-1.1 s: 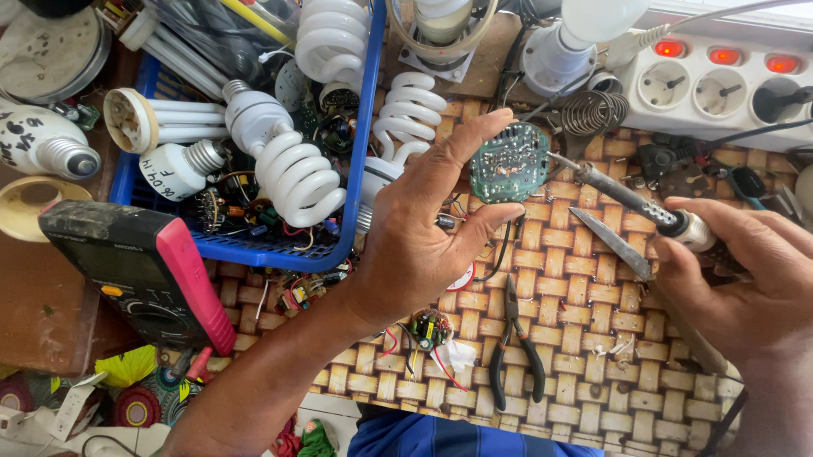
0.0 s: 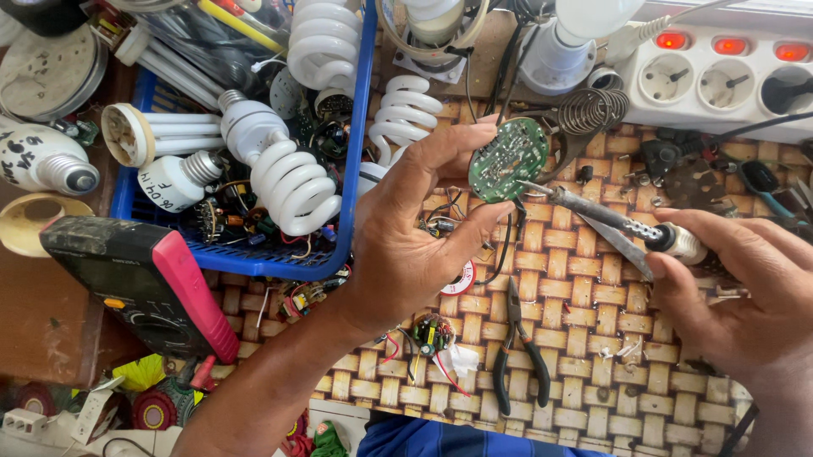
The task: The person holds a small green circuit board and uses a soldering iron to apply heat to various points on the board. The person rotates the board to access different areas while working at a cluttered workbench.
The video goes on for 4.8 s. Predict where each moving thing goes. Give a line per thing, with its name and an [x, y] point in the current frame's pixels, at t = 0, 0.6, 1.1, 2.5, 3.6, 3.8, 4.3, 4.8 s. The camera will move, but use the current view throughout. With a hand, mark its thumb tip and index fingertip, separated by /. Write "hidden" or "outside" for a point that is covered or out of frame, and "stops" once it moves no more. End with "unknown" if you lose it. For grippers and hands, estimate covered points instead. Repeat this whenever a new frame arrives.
small green circuit board: [508, 160] [512, 163] [514, 165] [516, 161] [470, 193] [477, 191] [473, 189] [475, 181]
soldering iron: [644, 232] [638, 236] [636, 238] [653, 235] [670, 219] [667, 219] [644, 227] [635, 227]
left hand: [508, 207]/[483, 137] [510, 214]/[483, 140] [508, 212]/[488, 137] [513, 215]/[491, 132] [502, 220]/[486, 158] [505, 221]/[502, 150] [505, 210]/[496, 129] [497, 207]/[474, 140]
right hand: [654, 249]/[668, 217] [644, 255]/[657, 220] [642, 257]/[656, 222] [662, 262]/[668, 220] [677, 246]/[686, 207] [670, 245]/[682, 207] [652, 251]/[671, 212] [645, 244]/[662, 214]

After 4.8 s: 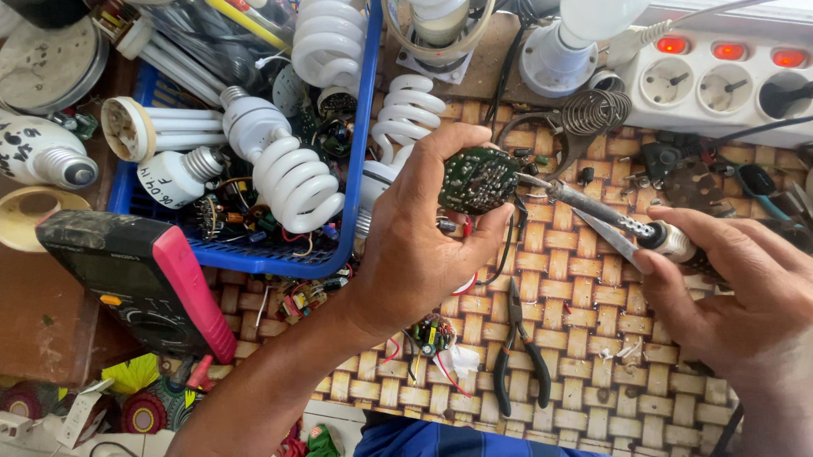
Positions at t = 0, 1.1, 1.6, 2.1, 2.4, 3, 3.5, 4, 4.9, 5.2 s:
small green circuit board: [479, 180] [489, 182] [491, 180] [487, 185] [484, 180] [490, 178] [492, 179] [493, 178] [496, 182] [500, 182]
left hand: [500, 207]/[479, 139] [500, 205]/[500, 135] [502, 204]/[500, 137] [498, 212]/[500, 139] [497, 209]/[492, 130] [503, 205]/[495, 137] [502, 202]/[494, 134] [497, 207]/[495, 137] [489, 208]/[503, 139] [489, 213]/[510, 141]
right hand: [645, 245]/[661, 216] [643, 241]/[657, 213] [644, 241]/[655, 213] [640, 255]/[649, 220] [636, 250]/[642, 217] [636, 243]/[660, 214] [637, 255]/[645, 224] [646, 246]/[660, 215] [644, 245]/[655, 216] [642, 249]/[653, 220]

